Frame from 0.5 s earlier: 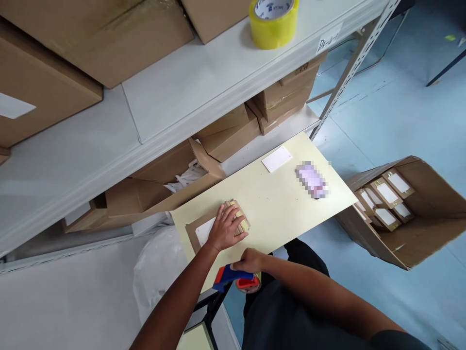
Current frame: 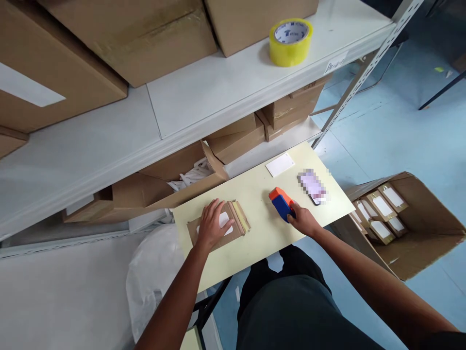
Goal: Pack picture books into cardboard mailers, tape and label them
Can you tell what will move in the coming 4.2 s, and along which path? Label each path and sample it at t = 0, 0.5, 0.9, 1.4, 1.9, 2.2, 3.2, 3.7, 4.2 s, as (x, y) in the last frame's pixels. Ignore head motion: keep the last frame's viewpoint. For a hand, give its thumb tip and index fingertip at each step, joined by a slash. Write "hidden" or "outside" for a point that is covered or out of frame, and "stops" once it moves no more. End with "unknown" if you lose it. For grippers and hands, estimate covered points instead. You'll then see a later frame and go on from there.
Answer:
brown cardboard mailer with white label: (218, 226) (220, 226) (223, 230) (237, 229) (233, 232) (230, 234) (220, 235) stops
orange and blue tape dispenser: (282, 204) (287, 197) (287, 197) (287, 197) (287, 197) (287, 197) (284, 198) (267, 166) (212, 80)
left hand: (232, 218)/(225, 201) (208, 225)/(199, 214) (210, 231)/(200, 221) (219, 260)/(220, 253) (248, 247)/(241, 229) (246, 248)/(238, 231) (261, 235)/(265, 228) (259, 255)/(263, 248) unknown
right hand: (289, 215)/(287, 212) (273, 219)/(276, 208) (247, 221)/(242, 226) (256, 222)/(258, 225) (247, 224)/(248, 207) (278, 176)/(279, 166) (285, 210)/(280, 203) (279, 180)/(272, 166) (216, 79)/(201, 69)

